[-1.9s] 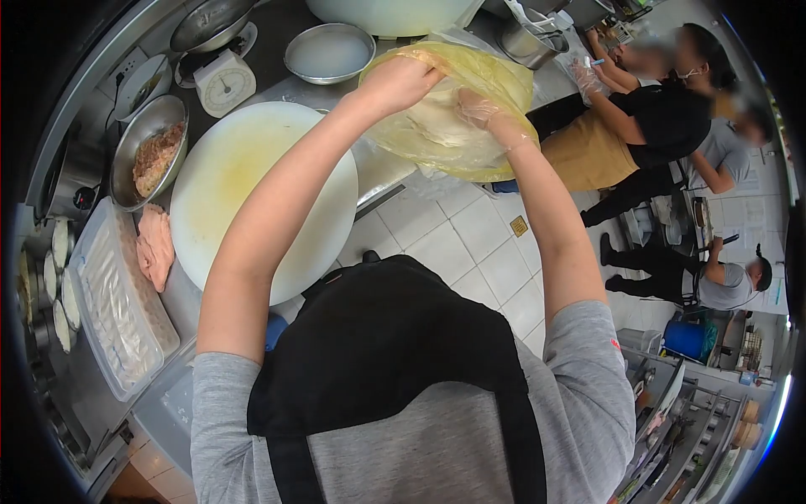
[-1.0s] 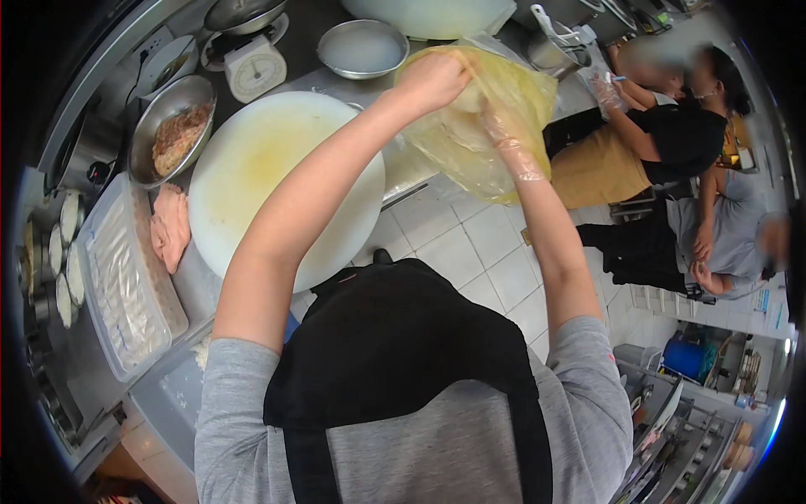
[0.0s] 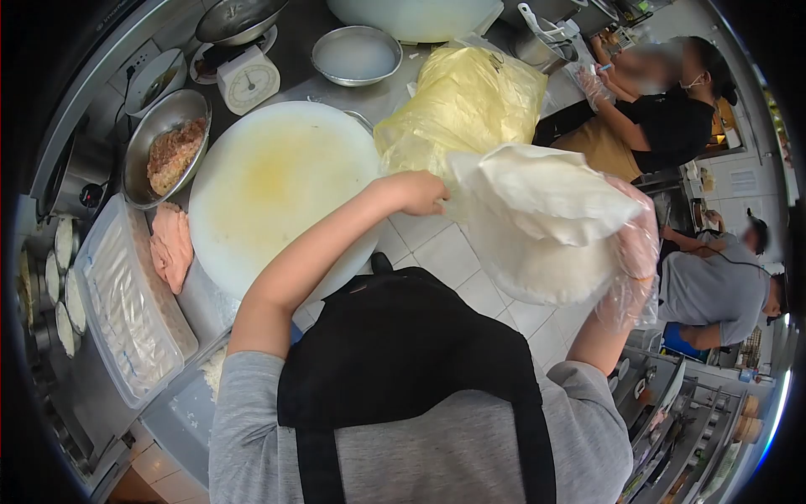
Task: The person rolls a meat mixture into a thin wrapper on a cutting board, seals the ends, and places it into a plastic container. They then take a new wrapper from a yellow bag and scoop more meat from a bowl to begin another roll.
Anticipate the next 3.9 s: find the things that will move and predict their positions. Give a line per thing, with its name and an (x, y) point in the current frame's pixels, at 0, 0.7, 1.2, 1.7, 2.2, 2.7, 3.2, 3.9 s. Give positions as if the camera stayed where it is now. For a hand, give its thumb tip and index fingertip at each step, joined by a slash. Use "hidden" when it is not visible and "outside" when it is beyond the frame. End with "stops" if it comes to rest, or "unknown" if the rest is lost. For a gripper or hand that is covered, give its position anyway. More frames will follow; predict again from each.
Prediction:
yellow plastic bag: (462, 111) (473, 123) (454, 131) (451, 125) (463, 113) stops
stack of round white wrappers: (549, 220) (591, 200) (484, 118) (497, 110) (483, 105) (477, 110) (491, 104) (483, 99)
single thin round wrapper: hidden hidden hidden hidden hidden (468, 109) (455, 112) (430, 140)
left hand: (440, 210)/(443, 199) (460, 213)/(463, 188) (452, 216)/(455, 196) (432, 143)/(426, 136) (417, 126)/(426, 130) (432, 144)/(437, 137) (411, 126)/(410, 126) (384, 120)/(388, 125)
right hand: (609, 213)/(592, 181) (648, 182)/(635, 158) (531, 130)/(539, 122) (457, 157)/(466, 146) (476, 81)/(465, 86) (444, 148)/(449, 139) (455, 115)/(457, 120) (468, 108)/(472, 104)

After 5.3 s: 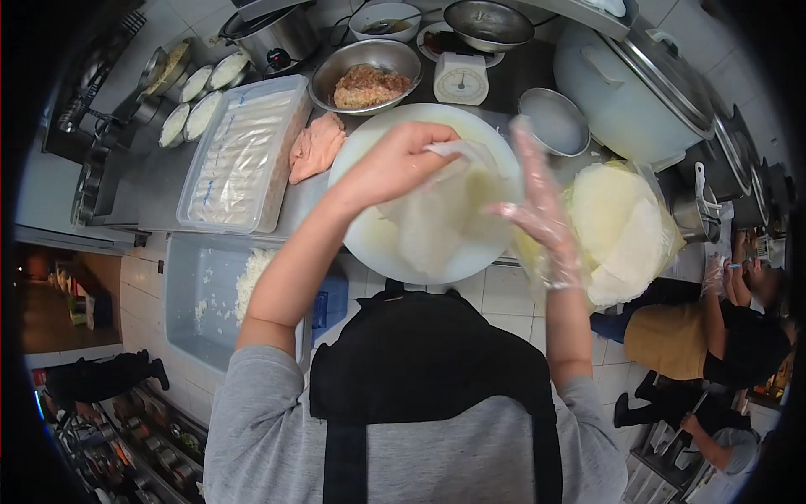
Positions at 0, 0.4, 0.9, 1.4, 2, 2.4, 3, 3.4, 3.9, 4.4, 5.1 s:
single thin round wrapper: (441, 208) (431, 192) (426, 197) (429, 178) stops
portion of minced meat: hidden hidden hidden hidden hidden hidden hidden hidden hidden (402, 83) (388, 67)
left hand: (460, 156)/(463, 159) (336, 134)/(337, 125) (365, 238)/(371, 224) (351, 202)/(350, 180) (333, 105)/(317, 96) (335, 106)/(319, 98) (333, 106)/(319, 96) stops
right hand: (492, 199)/(515, 134) (471, 137)/(472, 135) (485, 173)/(496, 161) (490, 164)/(496, 153) (359, 64)/(368, 64) (325, 97)/(331, 96) (329, 78)/(337, 77) (345, 96)/(349, 98) (363, 102)/(371, 100) (392, 93)/(395, 84) (378, 54)/(377, 56)

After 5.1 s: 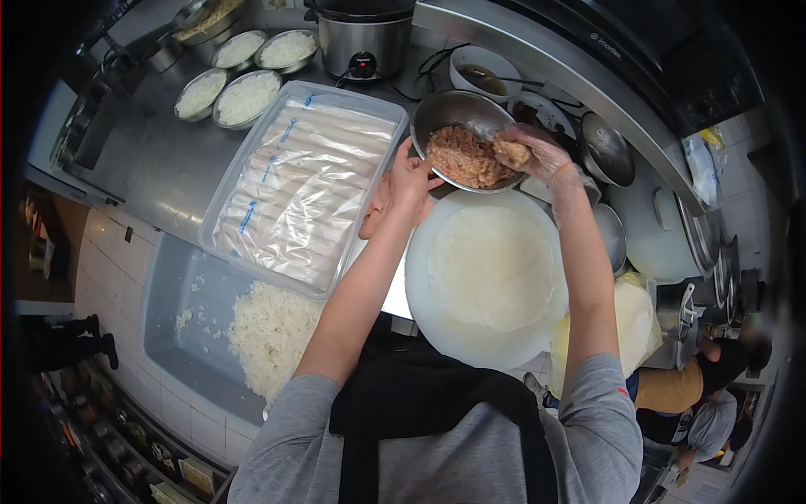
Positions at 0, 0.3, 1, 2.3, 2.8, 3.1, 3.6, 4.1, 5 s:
portion of minced meat: (510, 152) (550, 136) (585, 136) (589, 147) stops
shallow metal weighing bowl: (607, 149) (607, 149) (607, 149) (607, 149) (607, 149) (585, 138) (589, 143) stops
left hand: (432, 159)/(413, 140) (427, 176)/(407, 159) (434, 258)/(418, 231) (404, 301)/(397, 283) (526, 208)/(523, 184) (544, 183)/(535, 136) (541, 181)/(544, 137) (456, 243)/(457, 224) (409, 291)/(414, 273)
right hand: (509, 137)/(500, 133) (563, 136)/(549, 121) (576, 142)/(572, 126) (597, 133)/(596, 135) (640, 151)/(636, 155) (642, 233)/(636, 235) (611, 258)/(608, 259) (491, 176)/(496, 164) (502, 159)/(500, 156)

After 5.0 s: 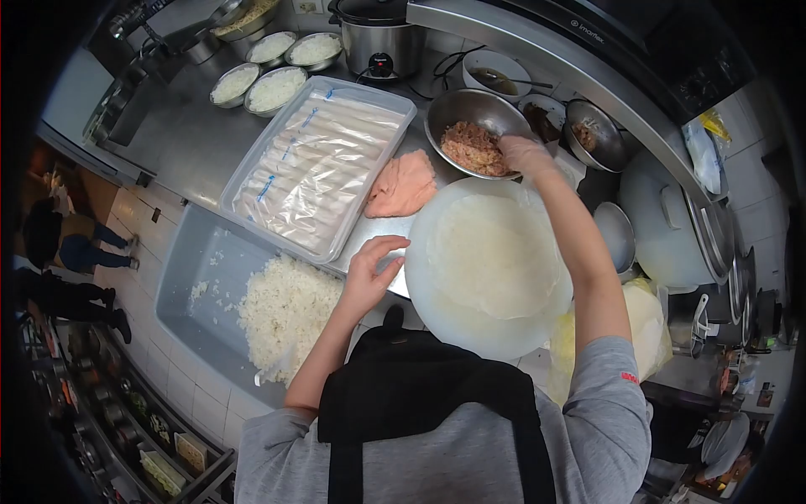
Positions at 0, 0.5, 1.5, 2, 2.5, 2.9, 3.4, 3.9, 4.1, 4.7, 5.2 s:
portion of minced meat: (584, 135) (591, 138) (587, 137) (583, 174) (610, 237) (494, 262) (493, 256) (488, 258) (493, 259) (487, 262) (483, 256)
shallow metal weighing bowl: (594, 135) (594, 135) (592, 136) (600, 171) (602, 136) (598, 130) stops
left hand: (401, 260)/(407, 244) (415, 291)/(420, 275) (573, 129)/(559, 113) (566, 177)/(580, 137) (581, 139)/(577, 112) (572, 145)/(559, 121) (461, 299)/(467, 285) stops
right hand: (506, 153)/(505, 150) (590, 135)/(592, 124) (635, 174)/(632, 168) (578, 178)/(581, 177) (625, 227)/(617, 220) (488, 267)/(493, 254) (490, 278)/(495, 248) (479, 275)/(482, 254) (489, 274)/(495, 247) (492, 282)/(494, 251) (475, 272)/(475, 241)

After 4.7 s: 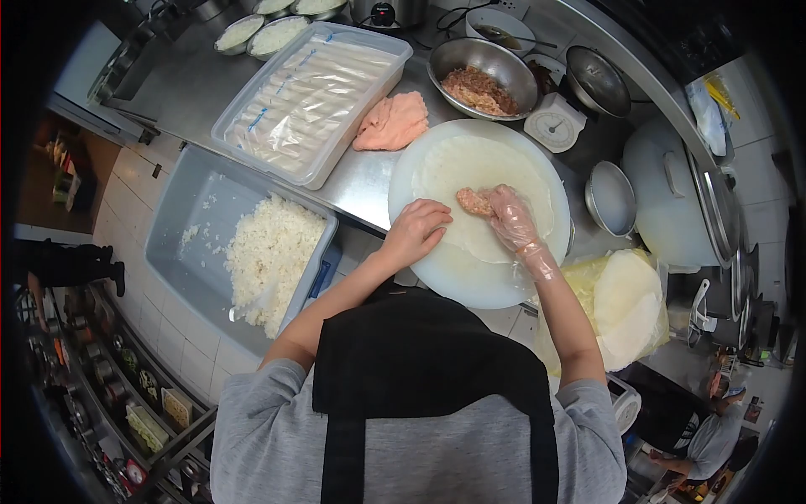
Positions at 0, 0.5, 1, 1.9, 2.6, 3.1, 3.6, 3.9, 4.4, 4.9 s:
portion of minced meat: (476, 203) (472, 197) (472, 200) (464, 191) (458, 195) (463, 195) (465, 201) (456, 193) stops
left hand: (441, 232)/(446, 222) (439, 233)/(444, 218) (429, 233)/(426, 201) unknown
right hand: (480, 222)/(483, 190) (461, 210)/(463, 178) (455, 228)/(453, 189) (456, 204)/(464, 186) (444, 211)/(445, 174) (431, 195)/(440, 177) (424, 198)/(430, 170) (454, 206)/(456, 185) (434, 191)/(437, 181) (468, 222)/(474, 193)

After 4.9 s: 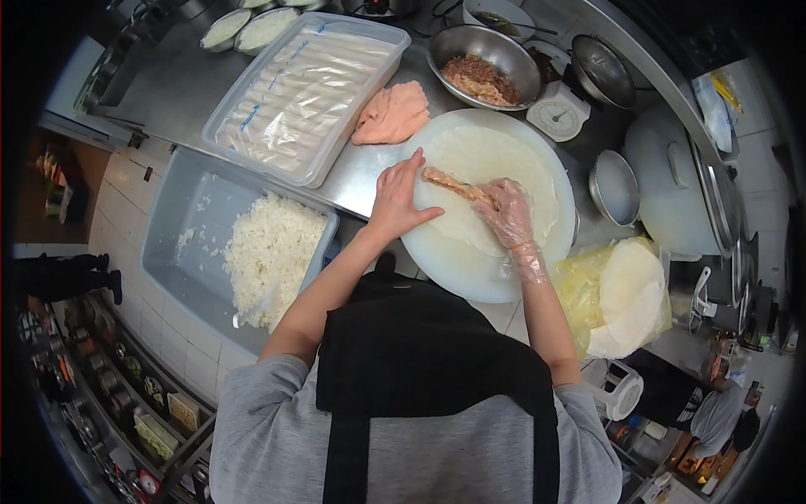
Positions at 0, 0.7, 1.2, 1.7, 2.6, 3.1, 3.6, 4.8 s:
right hand: (475, 216)/(480, 186) (477, 202)/(478, 189) (485, 209)/(493, 187) (491, 219)/(498, 195) (489, 216)/(497, 194) (486, 212)/(493, 194) (505, 223)/(514, 199) (462, 189)/(466, 174)

